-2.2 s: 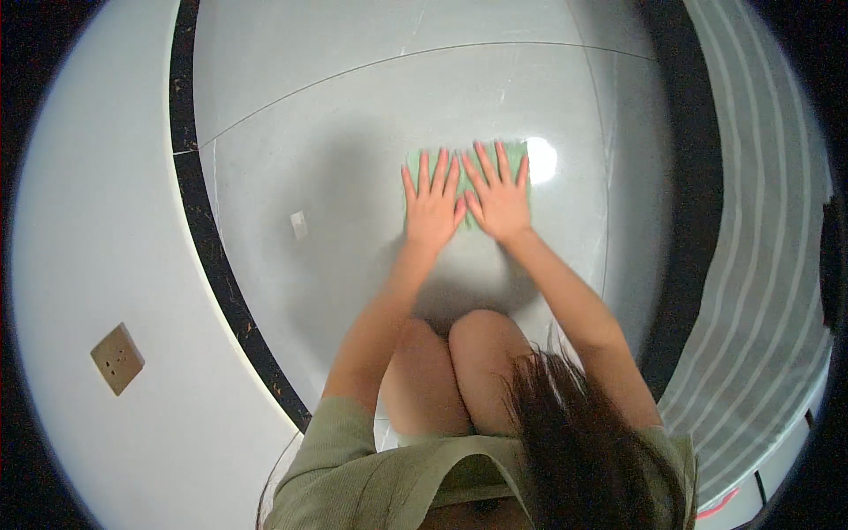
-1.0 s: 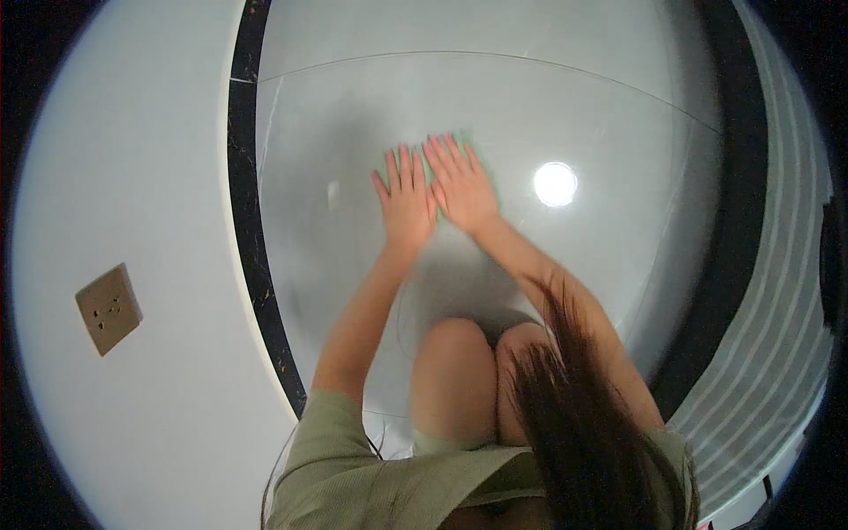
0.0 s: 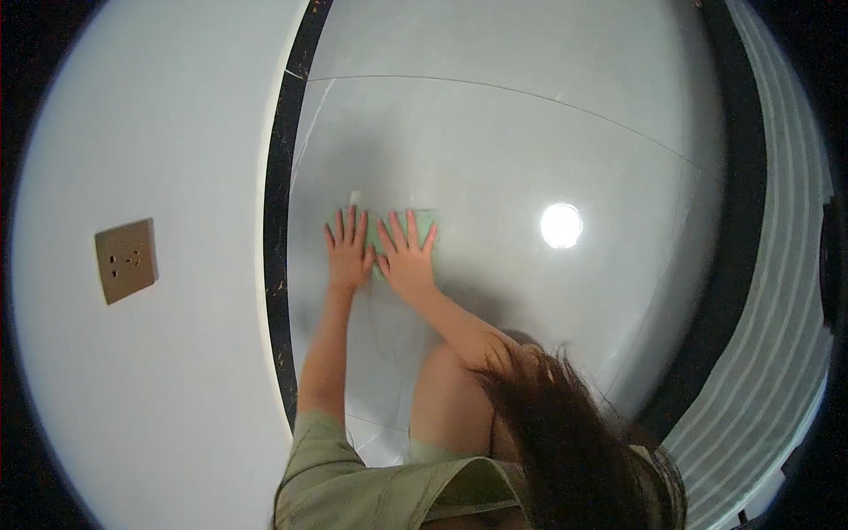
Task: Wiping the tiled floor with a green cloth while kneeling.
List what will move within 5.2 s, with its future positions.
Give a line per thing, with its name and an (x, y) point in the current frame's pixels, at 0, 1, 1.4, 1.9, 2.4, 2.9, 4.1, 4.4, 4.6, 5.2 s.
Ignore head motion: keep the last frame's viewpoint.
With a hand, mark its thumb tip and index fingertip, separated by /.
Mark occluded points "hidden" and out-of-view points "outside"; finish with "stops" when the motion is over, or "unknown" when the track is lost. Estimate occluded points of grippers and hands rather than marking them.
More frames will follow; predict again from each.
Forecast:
green cleaning cloth: (382, 241) (407, 50) (409, 52) (416, 60) (418, 72) (416, 50) (396, 36) (460, 79) (465, 28) (504, 98)
left hand: (373, 242)/(365, 209) (397, 61)/(407, 36) (398, 62)/(407, 33) unknown
right hand: (379, 253)/(382, 218) (405, 56)/(414, 30) (409, 58)/(417, 29) (414, 75)/(424, 45) unknown

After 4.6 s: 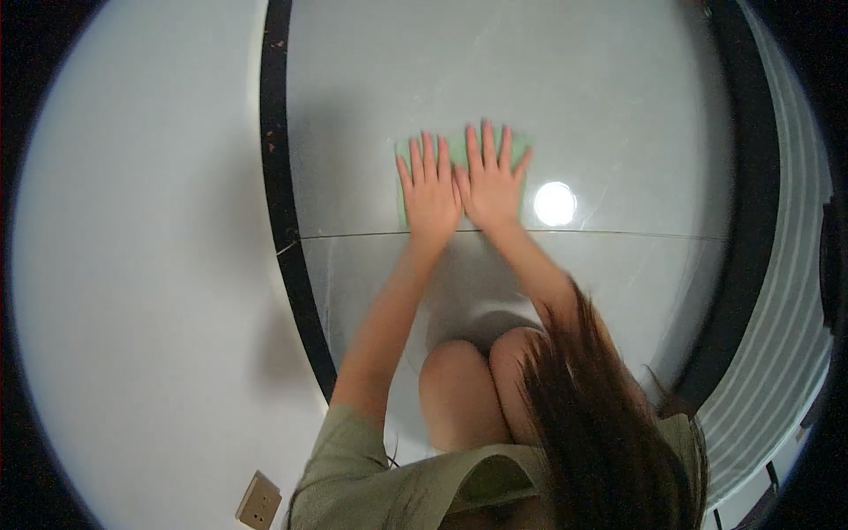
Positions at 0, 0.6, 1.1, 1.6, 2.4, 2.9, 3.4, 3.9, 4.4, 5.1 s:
green cleaning cloth: (462, 180) (516, 270) (495, 93) (524, 187) (575, 103) (548, 163) (560, 264) (627, 151) (630, 148) (678, 212)
left hand: (455, 174)/(438, 140) (506, 269)/(505, 233) (490, 107)/(481, 70) (522, 199)/(513, 162) (571, 112)/(564, 73) (541, 173)/(536, 132) (543, 273)/(558, 240) (617, 159)/(625, 127) (620, 159)/(627, 127) (666, 226)/(681, 202)
right hand: (456, 167)/(470, 128) (519, 266)/(528, 233) (495, 91)/(498, 57) (529, 191)/(532, 153) (581, 99)/(584, 67) (558, 165)/(568, 130) unknown

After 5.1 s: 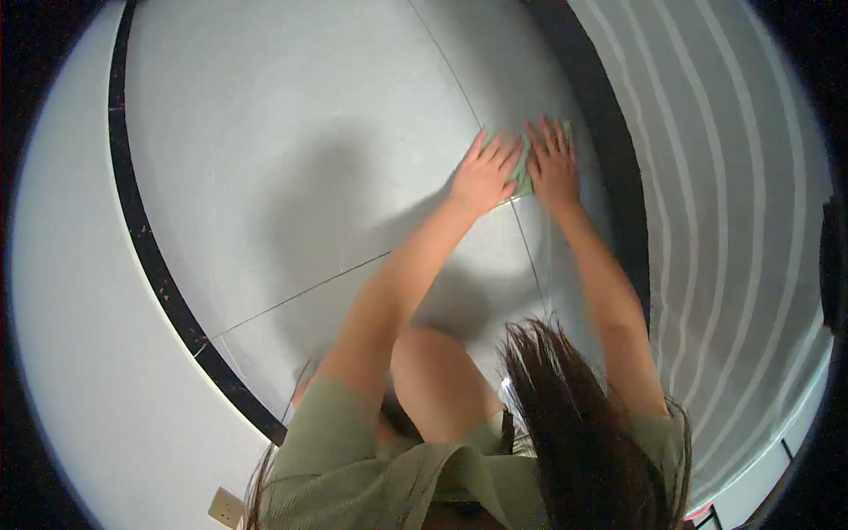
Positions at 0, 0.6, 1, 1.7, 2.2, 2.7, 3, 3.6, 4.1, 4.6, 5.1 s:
green cleaning cloth: (522, 163) (452, 175) (445, 164) (346, 207) (349, 205) (356, 212) (359, 214) (361, 219) (352, 200) (366, 157) (246, 35)
left hand: (514, 187)/(521, 150) (442, 198)/(430, 162) (442, 186)/(413, 153) (336, 220)/(319, 191) (338, 212)/(327, 181) (343, 220)/(332, 186) (345, 224)/(335, 190) (347, 228)/(341, 198) (337, 204)/(332, 175) (358, 162)/(351, 130) (247, 37)/(238, 27)
right hand: (527, 157)/(527, 122) (462, 173)/(457, 140) (462, 154)/(440, 124) (358, 206)/(346, 172) (364, 208)/(354, 174) (370, 213)/(356, 178) (375, 222)/(362, 186) (377, 226)/(366, 192) (365, 206)/(355, 170) (375, 150)/(365, 123) (249, 33)/(248, 19)

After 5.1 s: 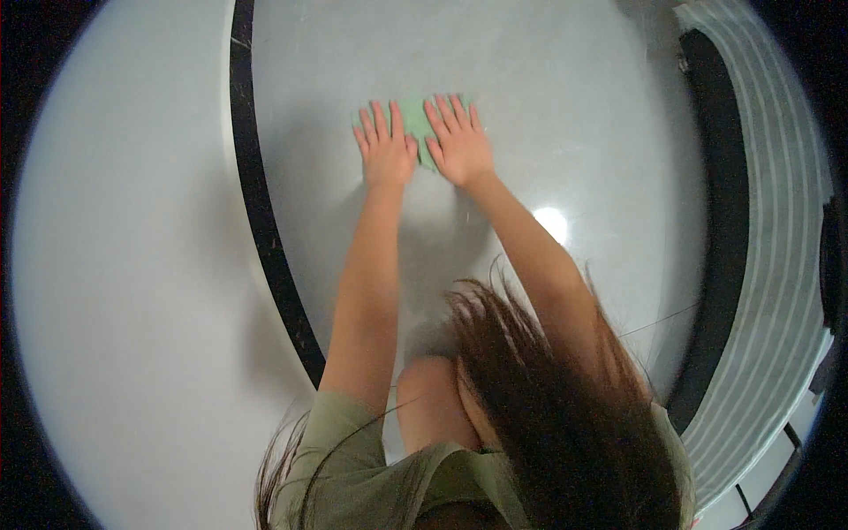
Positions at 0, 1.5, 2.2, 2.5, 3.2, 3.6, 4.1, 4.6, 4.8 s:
green cleaning cloth: (417, 132) (503, 358) (617, 185) (614, 243) (668, 299) (669, 238) (645, 168) (620, 260) (593, 302)
left hand: (412, 132)/(395, 100) (495, 360)/(500, 339) (617, 188)/(621, 161) (610, 250)/(617, 223) (661, 312)/(675, 291) (669, 245)/(678, 220) (643, 170)/(646, 143) (615, 267)/(619, 241) (586, 311)/(593, 286)
right hand: (431, 136)/(430, 101) (517, 360)/(518, 336) (626, 181)/(635, 156) (623, 243)/(630, 217) (667, 301)/(675, 281) (669, 234)/(675, 211) (647, 168)/(654, 142) (621, 257)/(630, 231) (595, 298)/(603, 271)

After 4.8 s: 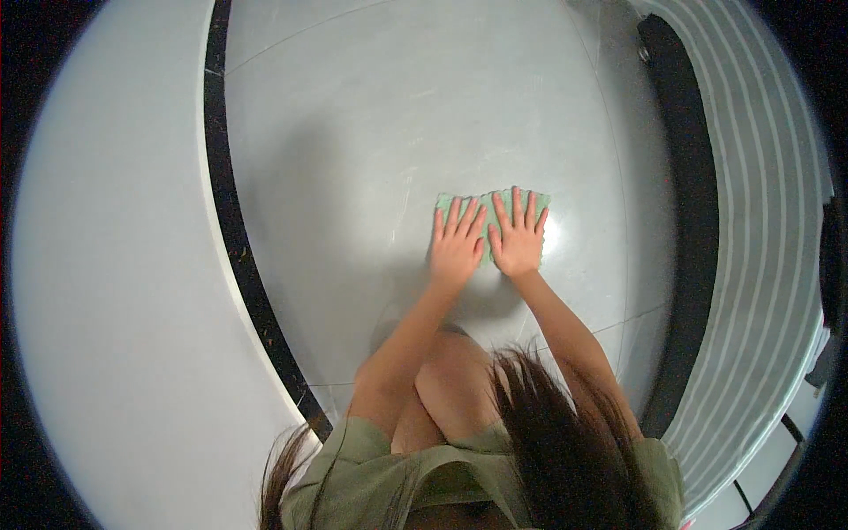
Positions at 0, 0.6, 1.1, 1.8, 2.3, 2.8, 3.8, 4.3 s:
green cleaning cloth: (489, 228) (502, 218) (480, 309) (416, 299) (418, 314) (419, 315) (420, 316) (408, 323)
left hand: (483, 238)/(484, 207) (500, 224)/(503, 196) (471, 324)/(473, 300) (410, 300)/(415, 274) (409, 325)/(413, 296) (410, 336)/(413, 304) (405, 337)/(411, 305) (395, 338)/(392, 309)
right hand: (493, 224)/(498, 193) (502, 221)/(511, 194) (476, 316)/(482, 291) (418, 293)/(421, 265) (415, 311)/(419, 281) (416, 322)/(419, 286) (413, 325)/(416, 288) (400, 331)/(405, 298)

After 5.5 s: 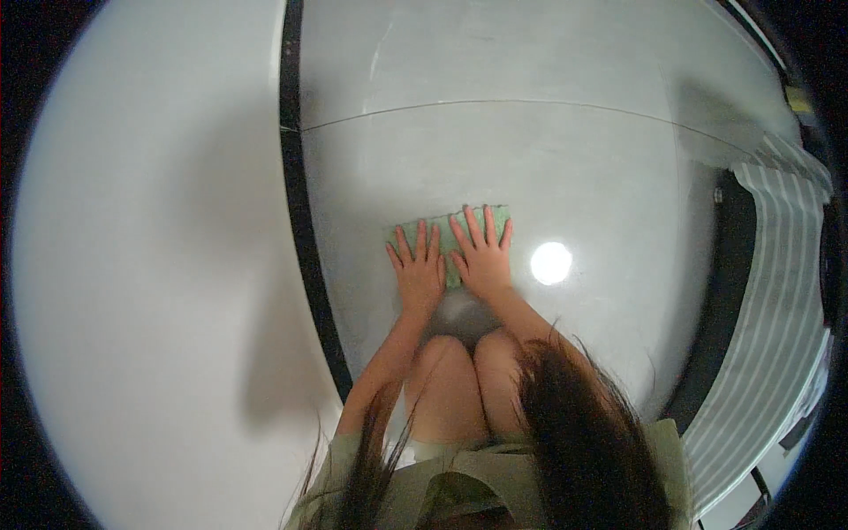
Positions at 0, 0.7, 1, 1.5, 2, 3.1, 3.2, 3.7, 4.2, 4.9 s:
green cleaning cloth: (450, 250) (437, 131) (465, 232) (496, 133) (500, 115) (514, 117) (510, 94) (501, 157) (500, 213) (502, 206)
left hand: (435, 252)/(427, 223) (434, 132)/(425, 105) (461, 232)/(459, 202) (497, 138)/(495, 109) (497, 121)/(495, 93) (507, 113)/(513, 91) (506, 94)/(511, 73) (496, 162)/(502, 136) (489, 221)/(501, 197) (492, 211)/(513, 192)
right hand: (448, 251)/(446, 216) (440, 133)/(440, 102) (476, 238)/(474, 207) (502, 134)/(503, 104) (503, 116)/(505, 89) (520, 121)/(521, 96) unknown

